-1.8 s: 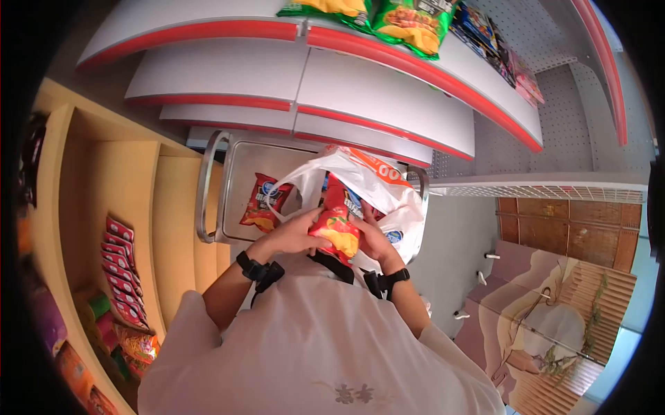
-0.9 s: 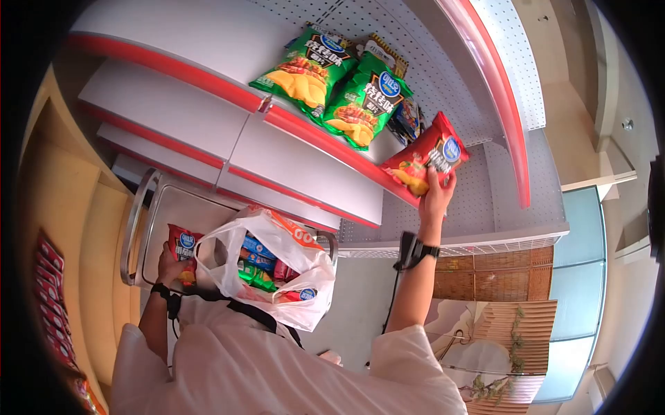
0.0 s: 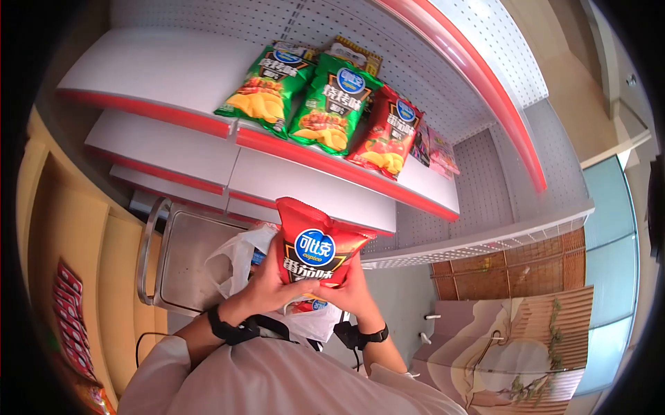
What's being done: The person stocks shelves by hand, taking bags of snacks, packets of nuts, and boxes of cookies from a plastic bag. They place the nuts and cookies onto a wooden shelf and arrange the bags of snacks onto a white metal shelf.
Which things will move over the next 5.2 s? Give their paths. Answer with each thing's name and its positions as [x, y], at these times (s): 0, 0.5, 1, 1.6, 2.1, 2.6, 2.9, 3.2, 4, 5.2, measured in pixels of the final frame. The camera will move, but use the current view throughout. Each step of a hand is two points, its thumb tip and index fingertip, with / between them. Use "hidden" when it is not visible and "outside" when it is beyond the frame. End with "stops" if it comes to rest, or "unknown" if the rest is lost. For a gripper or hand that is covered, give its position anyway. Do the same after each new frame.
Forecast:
red chip bag: [317, 249] [442, 157] [427, 161] stops
red chip bag: [309, 306] [309, 306] [309, 306] [326, 308] [314, 307] [332, 312] [357, 310] [412, 258] [454, 180] [454, 181]
green chip bag: [268, 290] [268, 290] [268, 290] [268, 290] [268, 290] [268, 290] [268, 290] [268, 290] [268, 290] [259, 280]
white plastic bag: [265, 275] [265, 275] [265, 275] [295, 282] [319, 281] [319, 281] [319, 281] [319, 281] [319, 281] [303, 297]
left hand: [310, 285]/[293, 228] [246, 277]/[241, 252] [265, 282]/[267, 278] [319, 300]/[315, 298] [307, 306]/[308, 288] [301, 311]/[320, 286] [348, 303]/[353, 281] [349, 268]/[349, 241] [280, 273]/[279, 265] [249, 296]/[247, 268]
right hand: [316, 285]/[338, 240] [442, 171]/[450, 162] [418, 228]/[421, 222] [334, 315]/[344, 300] [363, 318]/[369, 314] [346, 341]/[337, 294] [361, 337]/[348, 306] [419, 275]/[421, 253] [469, 196]/[469, 190] [317, 293]/[323, 284]

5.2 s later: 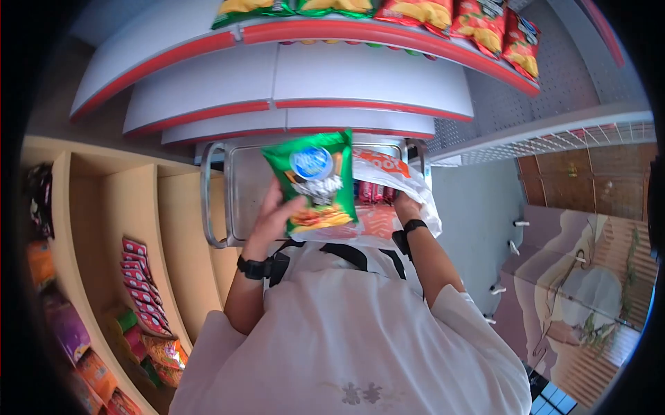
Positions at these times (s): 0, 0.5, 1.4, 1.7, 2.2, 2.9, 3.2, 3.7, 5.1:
green chip bag: [314, 182] [239, 155] outside outside outside stops
green cracker packet: hidden hidden [394, 213] [392, 200] [321, 110] [233, 167] [253, 182] [256, 214] [235, 305]
red cracker packets: [374, 192] [374, 192] [374, 192] [374, 192] [374, 192] [374, 192] [367, 187] [368, 196] [305, 250]
white plastic bag: [379, 199] [362, 194] [353, 193] stops
left hand: [301, 200]/[297, 170] [228, 205]/[218, 149] outside outside [252, 176]/[244, 128] [226, 175]/[242, 163] [234, 181]/[240, 171] [243, 220]/[236, 207] [228, 312]/[221, 302]
right hand: [395, 193]/[401, 182] [399, 206]/[403, 196] [401, 227]/[401, 214] [410, 220]/[405, 210] [363, 154]/[355, 140] [374, 200]/[375, 196] [377, 185]/[392, 174] [355, 182]/[368, 170] [301, 273]/[301, 225]

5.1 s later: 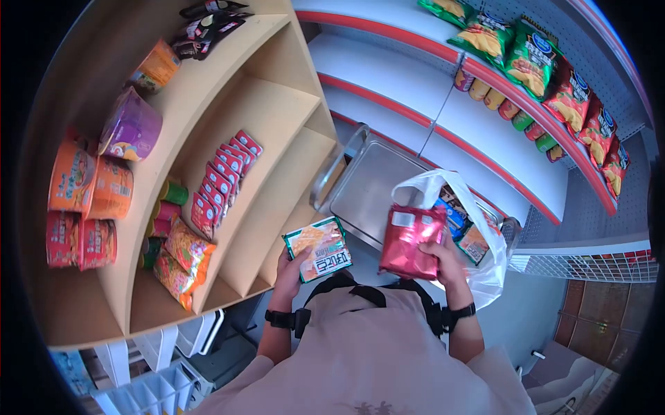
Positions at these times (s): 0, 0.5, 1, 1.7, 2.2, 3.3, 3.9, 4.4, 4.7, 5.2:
green cracker packet: [317, 249] [240, 238] [236, 230] [259, 114] [262, 83] [267, 82] [270, 84] stops
red cracker packets: [412, 242] [283, 99] [293, 94] [292, 101] stops
green cracker packet: [474, 245] [474, 245] [474, 245] [474, 245] [474, 245] [459, 249] [454, 243] [458, 235] [436, 215] [370, 148]
left hand: [307, 249]/[304, 239] [222, 237]/[219, 225] [218, 226]/[217, 215] [231, 107]/[244, 105] [246, 84]/[255, 81] [269, 77]/[276, 83] [268, 85]/[273, 95] [271, 78]/[286, 81] [274, 79]/[284, 85] [257, 85]/[259, 99]
right hand: [422, 245]/[432, 215] [266, 123]/[257, 88] [260, 120]/[251, 102] [291, 156]/[286, 132] [470, 258]/[473, 252] [463, 254]/[466, 247] [447, 252]/[458, 238] [470, 234]/[458, 230] [458, 209]/[446, 206] [372, 132]/[371, 131]

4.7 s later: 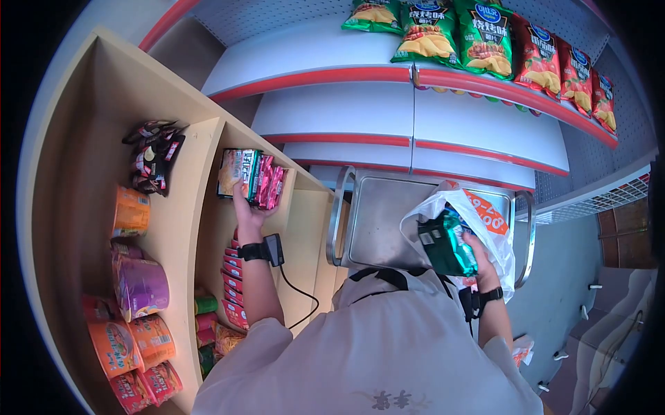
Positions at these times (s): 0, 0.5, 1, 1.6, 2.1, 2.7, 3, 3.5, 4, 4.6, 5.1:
green cracker packet: [239, 173] [242, 176] [254, 175] stops
green cracker packet: [448, 245] [362, 215] [269, 199] [233, 167] [239, 168] [239, 169] [233, 170] stops
blue cookie packs: [458, 225] [458, 225] [458, 225] [458, 225] [458, 225] [448, 220] [449, 221] [493, 227] [414, 218] [261, 263] [249, 223]
white plastic bag: [464, 237] [464, 237] [464, 237] [464, 237] [489, 226] [484, 199] [484, 199] [484, 199] [484, 199] [468, 231] [469, 234]
left hand: [241, 180]/[253, 176] [228, 193]/[237, 199] [250, 203]/[245, 196] [233, 168]/[230, 165] [245, 156]/[235, 146] [242, 166]/[227, 156] [317, 227]/[312, 217] [426, 237]/[422, 227] [431, 226]/[419, 205] [254, 261]/[261, 252] [242, 221]/[242, 217]
right hand: [466, 233]/[454, 231] [356, 207]/[355, 195] [352, 209]/[345, 193] [470, 261]/[472, 259] [490, 209]/[497, 206] [450, 236]/[453, 208] [452, 233]/[459, 213] [504, 251]/[515, 230] [444, 235]/[433, 215] [463, 206]/[467, 201] [474, 226]/[469, 230]

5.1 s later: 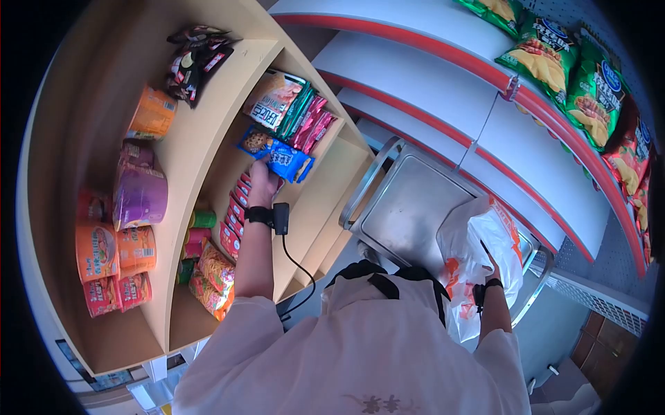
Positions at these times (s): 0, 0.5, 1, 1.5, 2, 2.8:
blue cookie packs: [276, 155] [278, 153] [276, 152] [278, 149] [292, 157] [292, 157]
brown cookie packs: hidden hidden [477, 255] [471, 286] [260, 206] [262, 145]
white plastic bag: [481, 259] [480, 257] [484, 260] [455, 274] [455, 274] [475, 267]
left hand: [269, 153]/[271, 148] [273, 152]/[268, 146] [303, 173]/[276, 150] [294, 183]/[267, 160] [268, 207]/[256, 193] [254, 144]/[251, 147]
right hand: [489, 255]/[483, 255] [469, 279]/[474, 273] [472, 264]/[484, 250] [481, 314]/[497, 286] [305, 251]/[302, 210] [486, 307]/[516, 292]

